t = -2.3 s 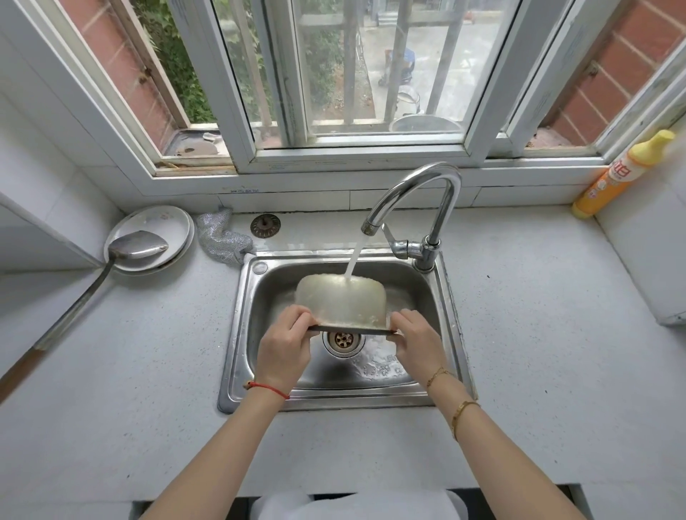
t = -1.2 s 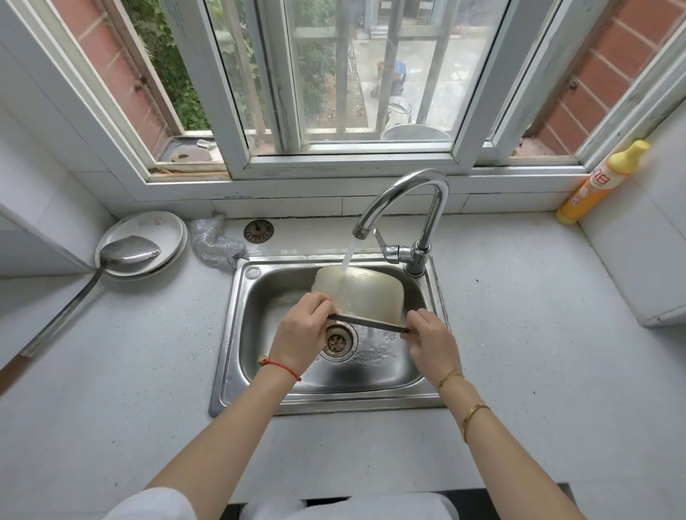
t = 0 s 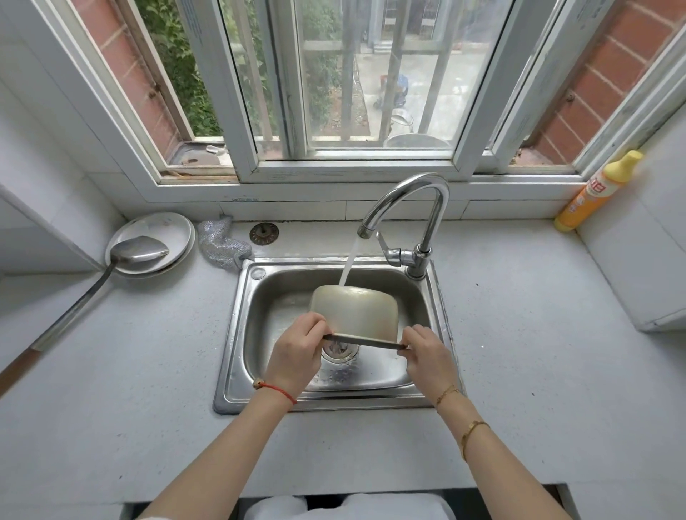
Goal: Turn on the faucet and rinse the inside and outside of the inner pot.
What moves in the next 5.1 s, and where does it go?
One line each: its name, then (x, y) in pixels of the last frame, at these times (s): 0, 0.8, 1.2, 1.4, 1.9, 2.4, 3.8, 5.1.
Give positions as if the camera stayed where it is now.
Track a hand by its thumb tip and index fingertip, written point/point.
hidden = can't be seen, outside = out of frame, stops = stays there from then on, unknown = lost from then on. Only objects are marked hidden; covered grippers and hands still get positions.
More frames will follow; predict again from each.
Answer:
metal inner pot with black interior: (355, 315) (336, 302) (326, 329) (323, 337) (332, 313) (339, 310) (342, 302) (338, 320)
left hand: (323, 338)/(326, 338) (304, 330)/(305, 326) (296, 346)/(291, 338) (297, 341)/(289, 340) (298, 334)/(296, 342) (309, 335)/(303, 341) (305, 329)/(300, 333) (304, 347)/(302, 351)
right hand: (405, 358)/(407, 353) (388, 334)/(386, 328) (370, 316)/(364, 308) (382, 327)/(377, 304) (389, 335)/(395, 334) (382, 326)/(392, 338) (379, 336)/(382, 347) (376, 343)/(381, 356)

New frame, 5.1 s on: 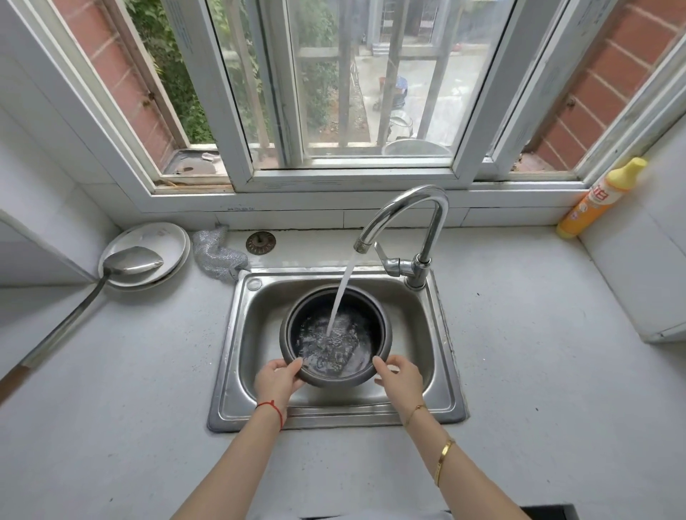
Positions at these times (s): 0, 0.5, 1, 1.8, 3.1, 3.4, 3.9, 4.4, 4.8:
metal inner pot with black interior: (336, 335) (320, 329) (296, 301) (289, 280) (302, 287) (305, 300) (320, 308) (330, 311) (332, 316)
left hand: (300, 363)/(298, 367) (294, 332)/(285, 337) (280, 326)/(271, 325) (268, 322)/(266, 318) (279, 330)/(278, 316) (273, 345)/(274, 332) (268, 354)/(271, 342) (277, 357)/(280, 346) (280, 363)/(280, 356)
right hand: (375, 358)/(380, 371) (365, 370)/(363, 368) (382, 342)/(378, 340) (384, 266)/(371, 268) (372, 294)/(370, 281) (361, 307)/(358, 301) (384, 324)/(381, 315) (394, 330)/(391, 320) (395, 334)/(393, 324)

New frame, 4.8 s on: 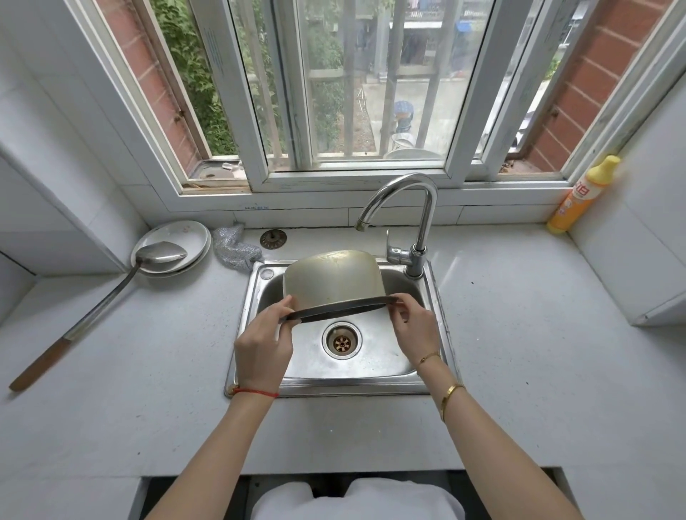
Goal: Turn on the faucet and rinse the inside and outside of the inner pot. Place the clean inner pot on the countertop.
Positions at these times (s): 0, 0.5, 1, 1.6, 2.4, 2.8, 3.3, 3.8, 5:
metal inner pot with black interior: (336, 285) (344, 287) (345, 315) (358, 323) (488, 501) outside hidden hidden hidden
left hand: (290, 322)/(290, 313) (300, 322)/(301, 312) (302, 319)/(290, 318) (313, 323)/(308, 323) (437, 438)/(433, 421) outside unknown
right hand: (391, 305)/(390, 298) (399, 309)/(397, 301) (403, 312)/(399, 317) (415, 342)/(409, 343) outside outside unknown

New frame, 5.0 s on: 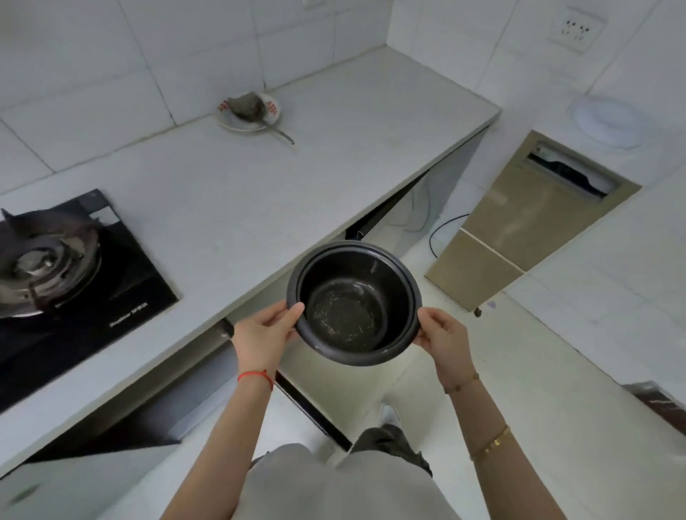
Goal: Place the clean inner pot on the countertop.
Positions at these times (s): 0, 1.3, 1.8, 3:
metal inner pot with black interior: (354, 302) (308, 199) (239, 164) (225, 166)
left hand: (299, 306)/(295, 299) (272, 224)/(272, 218) (203, 187)/(196, 188) (187, 188)/(179, 199)
right hand: (419, 312)/(408, 316) (353, 184)/(349, 190) (285, 153)/(281, 156) (267, 154)/(264, 159)

